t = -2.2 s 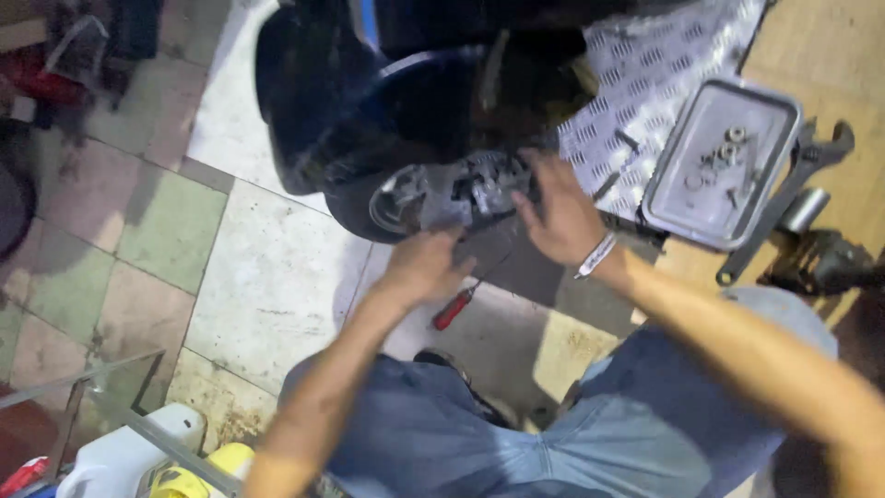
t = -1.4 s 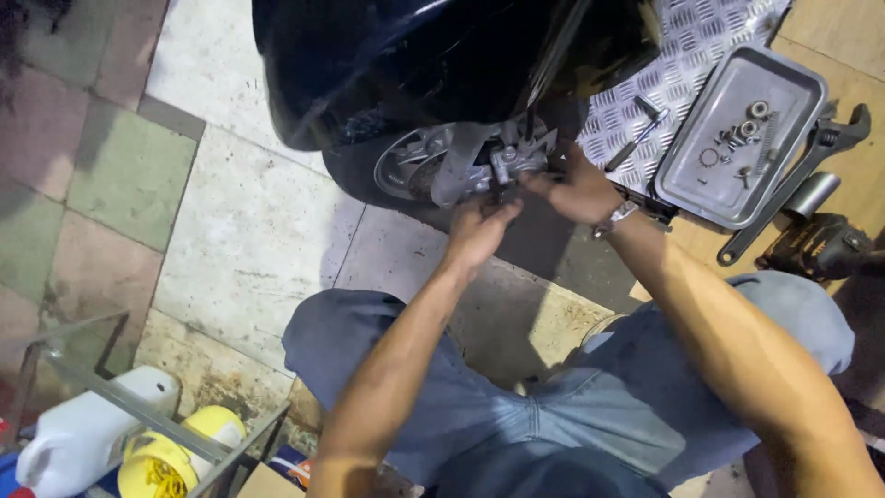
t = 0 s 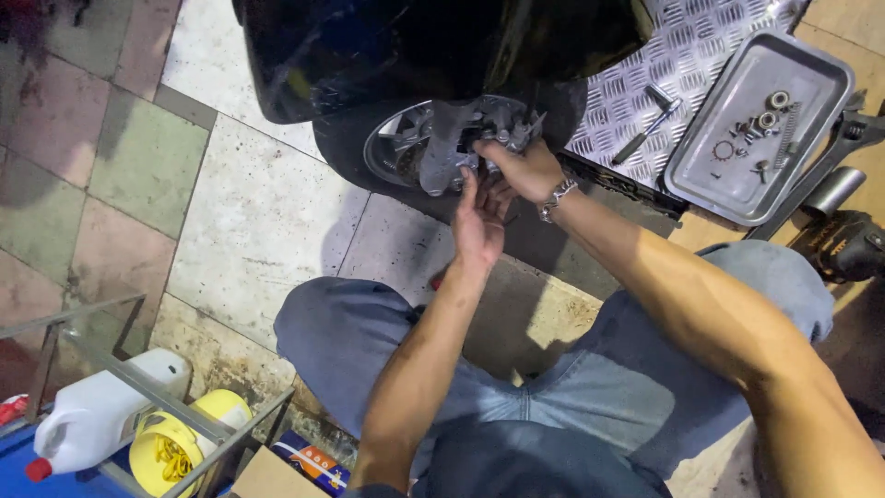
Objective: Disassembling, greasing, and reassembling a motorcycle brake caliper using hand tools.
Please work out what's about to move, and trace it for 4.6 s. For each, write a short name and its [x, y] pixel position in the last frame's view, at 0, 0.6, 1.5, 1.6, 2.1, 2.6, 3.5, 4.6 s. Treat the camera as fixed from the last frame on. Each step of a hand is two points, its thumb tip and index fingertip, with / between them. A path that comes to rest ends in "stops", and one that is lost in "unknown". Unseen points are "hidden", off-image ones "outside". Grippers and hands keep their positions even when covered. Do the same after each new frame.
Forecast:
silver brake caliper: [505, 140] [504, 141] [504, 143] [504, 142] [506, 141] [518, 147] [521, 141] [528, 143]
left hand: [465, 165]/[492, 164] [468, 164]/[491, 169] [467, 179]/[488, 174] [467, 178]/[487, 174] [463, 180]/[416, 141] [472, 194]/[451, 136] [467, 192]/[449, 142] [508, 260]/[503, 218]
right hand: [473, 145]/[505, 150] [470, 140]/[522, 147] [462, 153]/[516, 156] [482, 149]/[528, 151] [496, 146]/[525, 141] [514, 130]/[548, 130] [506, 133]/[529, 130] [772, 167]/[768, 165]

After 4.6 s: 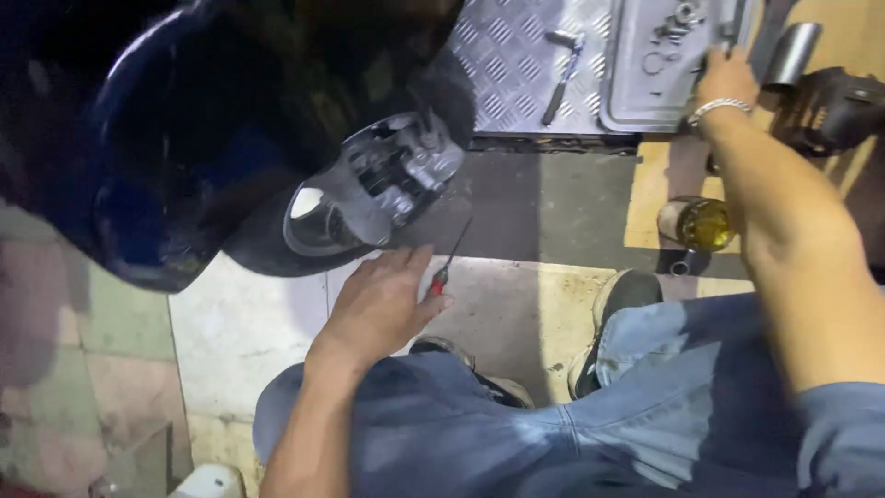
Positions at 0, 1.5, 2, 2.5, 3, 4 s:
silver brake caliper: [425, 160] [425, 160] [424, 168] [408, 170] stops
silver caliper bolt: hidden [487, 284] [420, 252] [383, 249] [391, 226] [390, 212]
left hand: [448, 297]/[430, 251] [474, 298]/[474, 268] [420, 262]/[413, 259] [388, 260]/[377, 258] [406, 235]/[394, 243] [392, 215]/[410, 221]
right hand: [716, 61]/[712, 59] [491, 283]/[482, 252] [405, 185]/[461, 148] [384, 194]/[429, 159] [381, 195]/[433, 154] [370, 202]/[420, 169]

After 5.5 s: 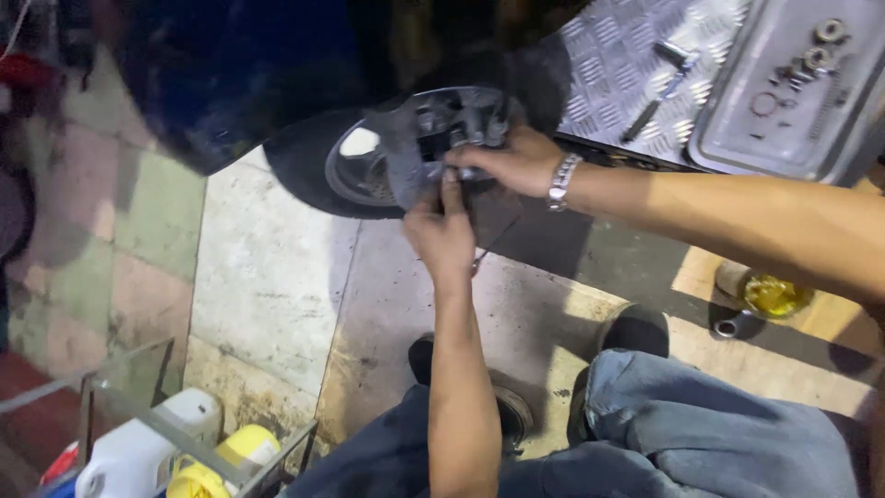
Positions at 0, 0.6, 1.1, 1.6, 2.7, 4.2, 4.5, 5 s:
silver brake caliper: [474, 137] [469, 159] [469, 159] [469, 159] [485, 146] [478, 141] [473, 136] [475, 144]
silver caliper bolt: hidden hidden hidden hidden [462, 212] [461, 191] stops
left hand: [449, 171]/[457, 184] [596, 241]/[590, 242] [586, 234]/[575, 230] [586, 238]/[576, 233] [458, 222]/[460, 227] [465, 201]/[463, 204] [456, 185]/[480, 204] [455, 191]/[480, 199]
right hand: [448, 161]/[495, 144] [768, 145]/[757, 122] [805, 94]/[829, 84] [762, 97]/[789, 55] [447, 159]/[521, 107] [444, 156]/[519, 106] [449, 152]/[507, 110] [448, 160]/[495, 121]

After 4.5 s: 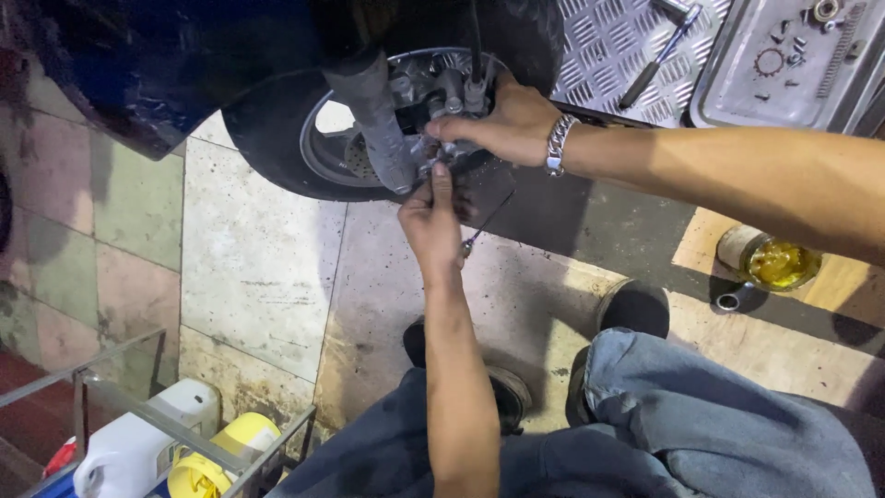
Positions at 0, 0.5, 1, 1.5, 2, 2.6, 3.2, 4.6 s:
silver brake caliper: [455, 109] [458, 117] [458, 114] [461, 112] [459, 108] [454, 104] [458, 108] [451, 130]
left hand: [439, 164]/[465, 184] [437, 170]/[465, 178] [437, 167]/[468, 179] [428, 170]/[464, 170] [433, 163]/[466, 170] [446, 159]/[447, 162] [437, 165]/[455, 179] [680, 210]/[678, 187]
right hand: [426, 126]/[491, 79] [427, 136]/[478, 92] [430, 135]/[490, 88] [427, 133]/[482, 117] [430, 129]/[489, 93] [429, 127]/[488, 83] [428, 127]/[481, 83] [808, 244]/outside

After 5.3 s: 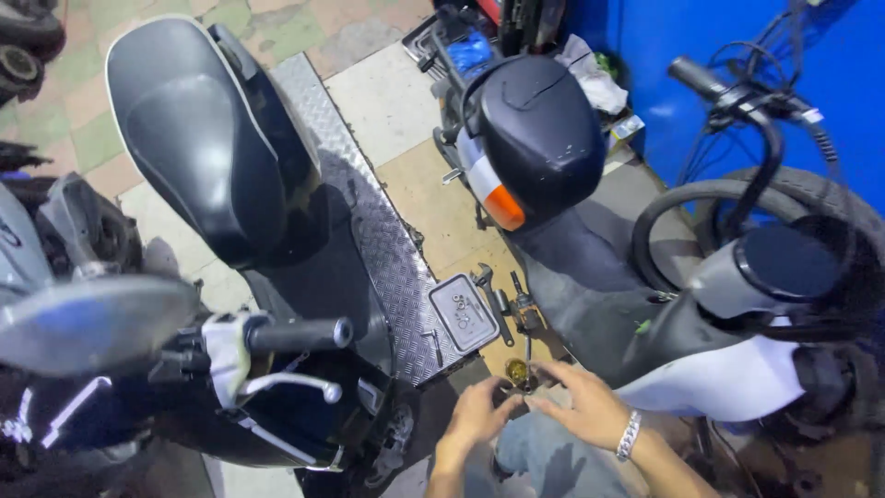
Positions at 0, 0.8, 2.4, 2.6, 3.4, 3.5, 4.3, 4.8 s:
left hand: [521, 397]/[512, 386] [528, 57]/[523, 65] outside/[471, 9] outside/[473, 10] [534, 4]/[527, 11] [548, 19]/[543, 22] [546, 35]/[541, 40] [547, 37]/[542, 44]
right hand: [533, 401]/[526, 362] [527, 91]/[550, 98] unknown

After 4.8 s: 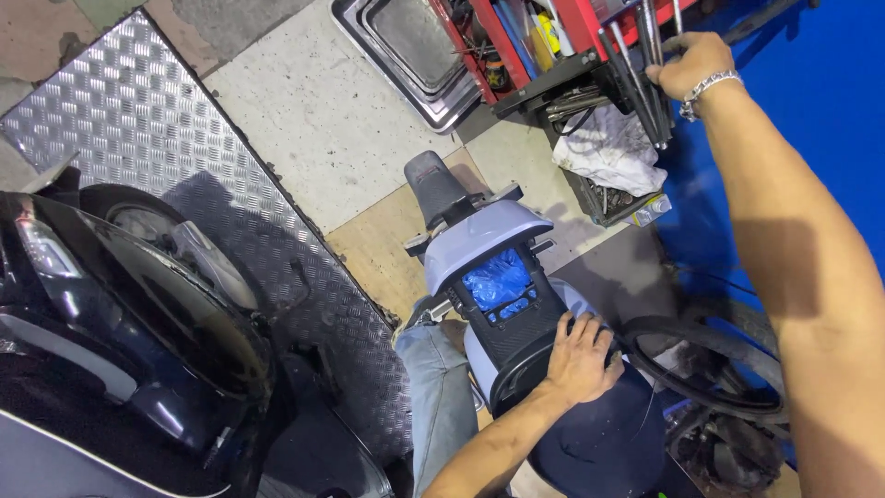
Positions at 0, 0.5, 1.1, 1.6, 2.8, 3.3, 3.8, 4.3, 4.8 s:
slim T-handle socket wrench: [655, 48] [735, 34] [690, 53] [681, 35] hidden hidden hidden hidden hidden
steel T-handle socket wrench: hidden [641, 81] [641, 81] [641, 81] [669, 65] [741, 59] [867, 311] outside outside
left hand: [621, 359]/[608, 336] [622, 360]/[607, 340] [622, 359]/[608, 344] [622, 361]/[609, 346] [622, 362]/[610, 344] [620, 361]/[607, 345] [612, 370]/[598, 354] [577, 452]/[591, 439] outside
right hand: [649, 71]/[663, 52] [772, 13]/[770, 23] [706, 53]/[704, 47] [665, 85]/[665, 73] [662, 92]/[684, 93] [802, 85]/[809, 86] outside outside outside

